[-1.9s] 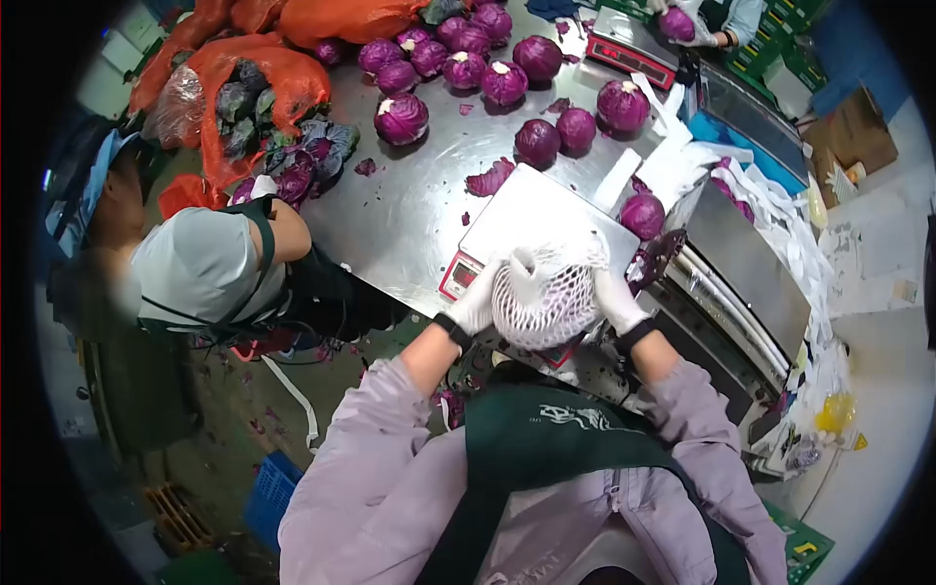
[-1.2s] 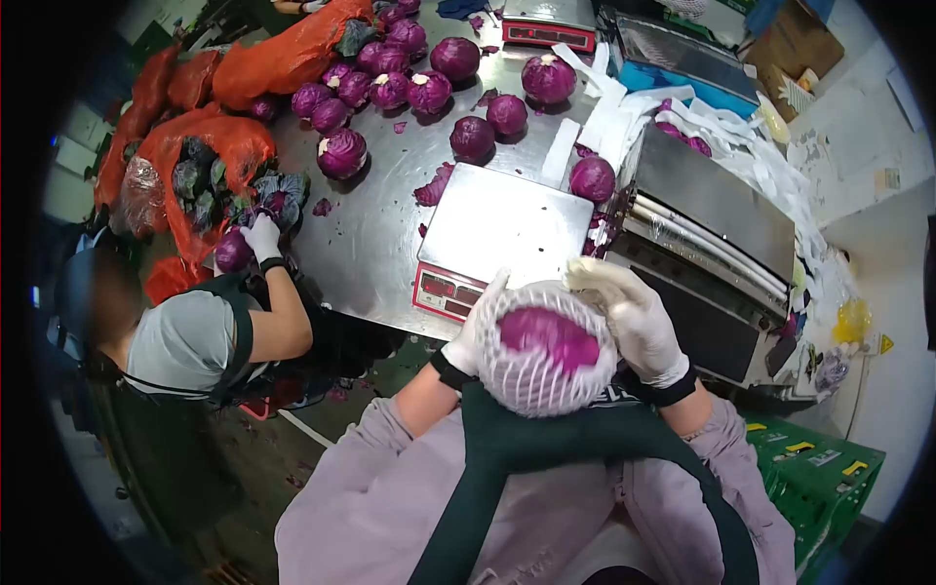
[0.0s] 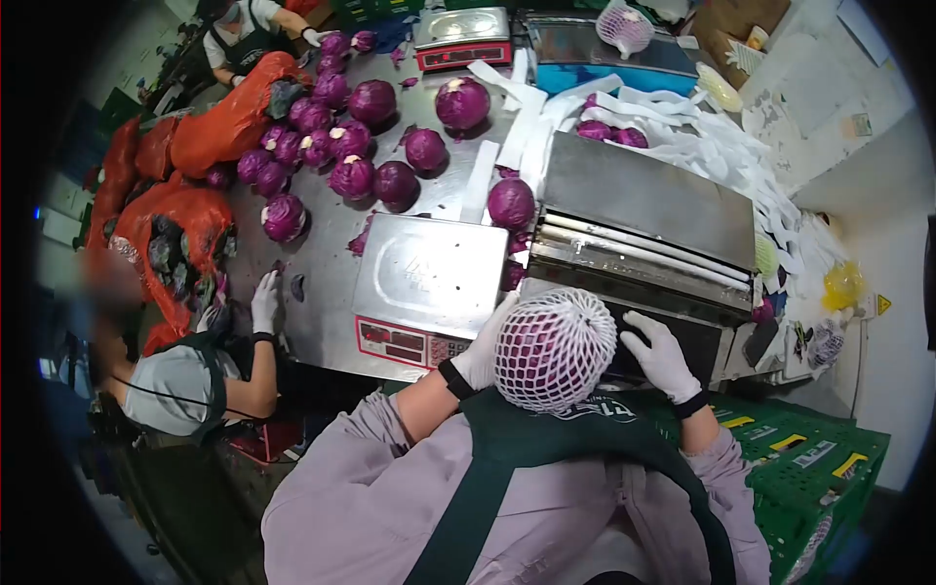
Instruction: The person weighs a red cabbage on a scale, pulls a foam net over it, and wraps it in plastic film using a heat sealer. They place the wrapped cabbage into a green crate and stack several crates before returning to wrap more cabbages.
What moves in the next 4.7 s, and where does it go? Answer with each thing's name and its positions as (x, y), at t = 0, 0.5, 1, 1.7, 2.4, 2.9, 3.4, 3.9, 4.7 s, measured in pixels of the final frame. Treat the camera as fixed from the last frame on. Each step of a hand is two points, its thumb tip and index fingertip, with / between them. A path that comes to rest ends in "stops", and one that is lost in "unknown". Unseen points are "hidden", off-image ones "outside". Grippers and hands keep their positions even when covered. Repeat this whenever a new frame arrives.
red cabbage: (554, 350) (603, 335) (674, 196) (679, 200) (679, 200) (688, 214) (613, 337) (579, 372) (557, 381)
white foam net: (554, 350) (603, 335) (674, 196) (679, 200) (679, 200) (688, 214) (613, 337) (579, 372) (557, 381)
clear plastic film: hidden hidden hidden (629, 277) (666, 187) (659, 246) (605, 342) (574, 371) (538, 358)
left hand: (517, 293)/(552, 305) (587, 252)/(627, 280) (663, 164)/(658, 172) (603, 249)/(614, 247) (663, 113)/(676, 89) (684, 233)/(692, 216) (532, 326)/(552, 336) (539, 373)/(533, 383) (604, 452)/(628, 432)
right hand: (624, 338)/(628, 318) (715, 249)/(700, 241) (710, 183)/(693, 174) (732, 281)/(721, 274) (774, 167)/(767, 141) (710, 261)/(691, 228) (726, 309)/(686, 333) (623, 380)/(610, 382) (654, 443)/(655, 415)

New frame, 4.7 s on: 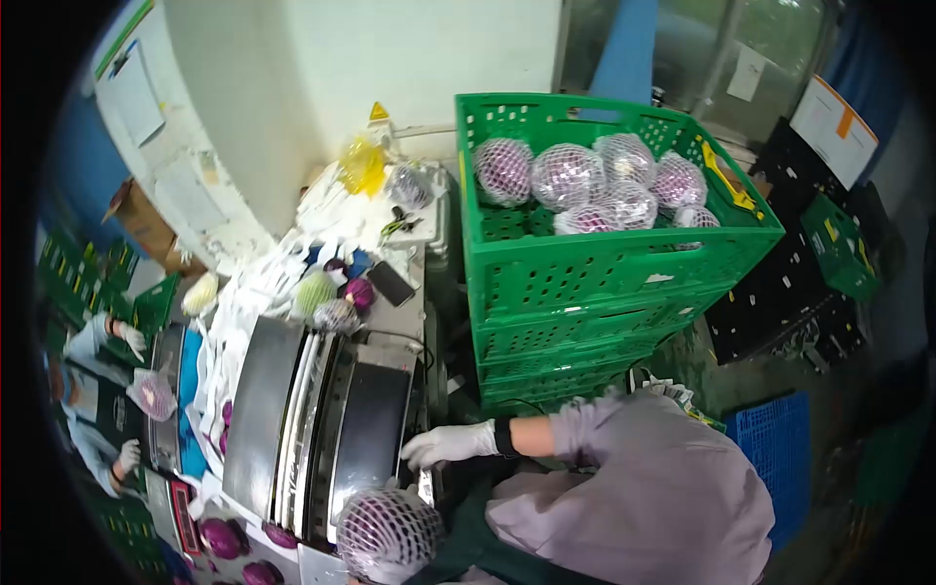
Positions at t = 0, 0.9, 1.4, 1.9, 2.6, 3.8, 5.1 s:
red cabbage: (389, 532) (534, 216) (526, 268) hidden hidden hidden hidden
white foam net: (389, 532) (534, 216) (526, 268) hidden hidden hidden hidden
white foam net: hidden hidden hidden hidden hidden (252, 464) outside
clear plastic film: (389, 532) (533, 219) (526, 268) hidden hidden hidden hidden
left hand: (420, 519)/(406, 493) (274, 401)/(297, 386) (280, 417)/(302, 407) (265, 485)/(277, 475) outside outside outside
right hand: (416, 467)/(402, 456) (525, 152)/(534, 161) (623, 200)/(619, 184) (544, 146)/(536, 141) (156, 464)/(164, 461) (189, 445)/(190, 459) (280, 574)/(284, 575)

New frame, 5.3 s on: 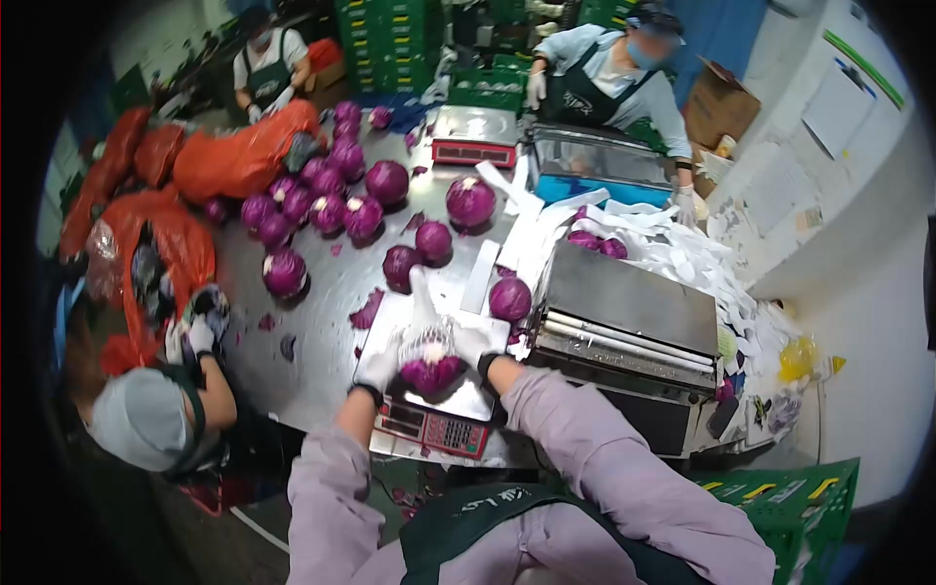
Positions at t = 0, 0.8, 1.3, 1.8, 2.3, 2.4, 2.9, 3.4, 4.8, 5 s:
red cabbage: (431, 369) (446, 371) (436, 372) (439, 371) (570, 326) (630, 299) (660, 304) (660, 304) (568, 438) (541, 450)
white foam net: (427, 333) (444, 356) (435, 369) (439, 371) (568, 328) (628, 301) (660, 305) (660, 305) (568, 438) (541, 450)
clear plastic film: hidden hidden hidden hidden hidden hidden (655, 341) (695, 357) (571, 442) (538, 450)
left hand: (390, 331)/(395, 340) (394, 384)/(420, 373) (350, 361)/(375, 344) (396, 371)/(406, 352) (571, 340)/(541, 303) (626, 322)/(600, 285) (596, 332)/(615, 325) (641, 357)/(646, 361) (479, 432)/(484, 445) (507, 464)/(509, 465)
right hand: (452, 319)/(457, 333) (480, 381)/(475, 383) (459, 360)/(467, 344) (477, 344)/(468, 341) (580, 327)/(597, 300) (638, 296)/(642, 276) (707, 344)/(699, 336) (739, 389)/(736, 392) (658, 444)/(654, 453) (569, 477)/(564, 481)

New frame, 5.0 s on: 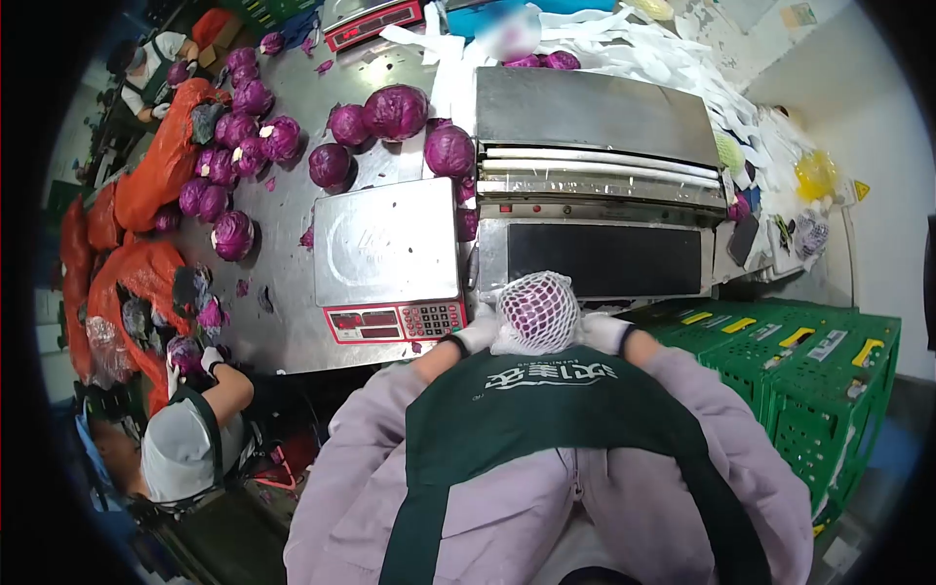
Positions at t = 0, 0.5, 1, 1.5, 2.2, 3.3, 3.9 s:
red cabbage: (537, 310) (575, 384) (852, 468) hidden hidden hidden hidden
red cabbage: (279, 139) (279, 139) (279, 139) (279, 139) (279, 139) (297, 219) (369, 272)
white foam net: (537, 310) (575, 384) (852, 468) hidden hidden hidden hidden
white foam net: hidden hidden hidden hidden hidden (586, 64) (570, 330)
clear plastic film: (537, 310) (562, 377) (842, 459) hidden hidden hidden hidden
left hand: (510, 333)/(512, 333) (651, 344)/(652, 352) (812, 398)/(802, 314) (426, 217)/(423, 198) (263, 148)/(252, 161) (309, 241)/(271, 195) (397, 297)/(324, 274)
right hand: (576, 336)/(571, 341) (557, 297)/(532, 299) (844, 495)/(855, 455) (891, 429)/(889, 425) (591, 26)/(585, 25) (567, 27)/(543, 29) (474, 273)/(464, 267)

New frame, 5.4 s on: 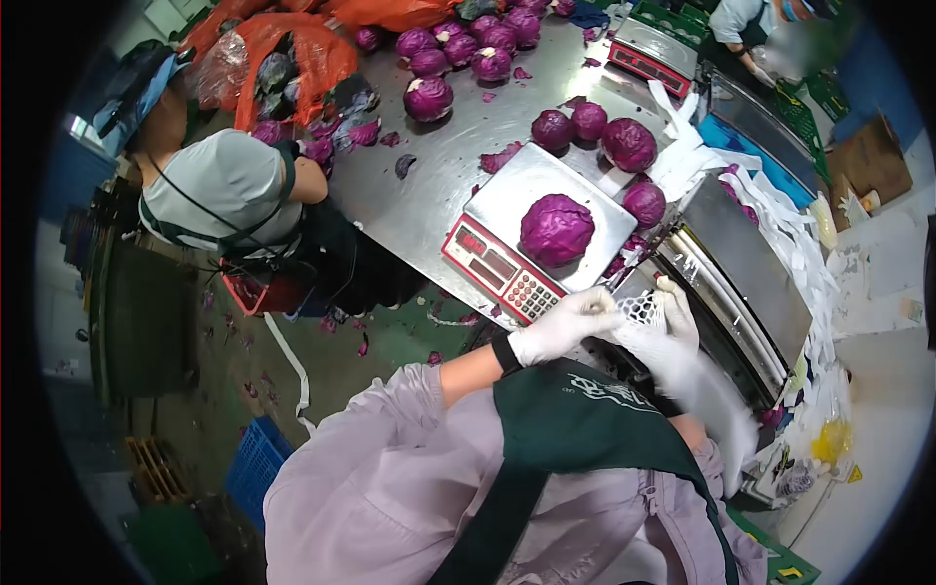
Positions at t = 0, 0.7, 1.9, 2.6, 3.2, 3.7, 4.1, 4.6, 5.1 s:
red cabbage: (556, 231) (556, 231) (692, 348) (778, 278) (783, 267) (783, 261) (750, 346) (695, 361) (641, 381)
white foam net: (684, 369) (567, 276) (690, 346) (776, 279) (782, 268) (783, 261) (750, 346) (694, 361) (641, 381)
clear plastic film: hidden hidden hidden hidden (740, 319) (763, 271) (730, 348) (685, 362) (637, 381)
left hand: (616, 316)/(616, 317) (527, 251)/(549, 239) (713, 305)/(720, 291) (781, 269)/(759, 245) (722, 279)/(716, 276) (744, 246)/(767, 232) (741, 328)/(719, 349) (634, 305)/(632, 326) (597, 374)/(608, 371)
right hand: (664, 299)/(652, 287) (618, 287)/(616, 279) (727, 364)/(702, 329) (794, 287)/(798, 276) (778, 364)/(775, 366) (789, 288)/(797, 261) (761, 371)/(739, 370) (745, 431)/(733, 432) (663, 405)/(651, 403)

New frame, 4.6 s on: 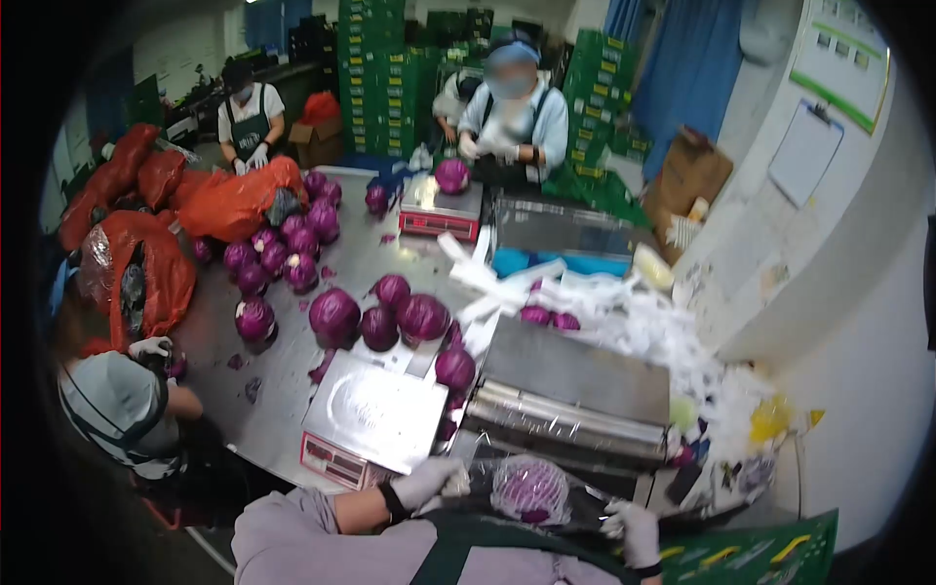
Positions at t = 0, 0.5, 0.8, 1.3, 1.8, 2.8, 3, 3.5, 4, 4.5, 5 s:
red cabbage: (529, 490) (512, 513) (535, 537) (535, 551) hidden outside stops
white foam net: (529, 490) (512, 513) (535, 537) (535, 551) hidden outside stops
clear plastic film: (529, 490) (512, 511) (534, 536) (521, 539) hidden outside stops
left hand: (455, 468)/(461, 485) (474, 521)/(484, 514) (527, 523)/(534, 517) (583, 517)/(589, 558) (654, 560)/(663, 541) (696, 495)/(693, 494) (731, 483)/(725, 482) (704, 498)/(698, 496) (672, 511)/(668, 508) outside outside
right hand: (622, 512)/(611, 517) (536, 526)/(526, 528) (528, 518)/(514, 517) (610, 576)/(625, 550) unknown

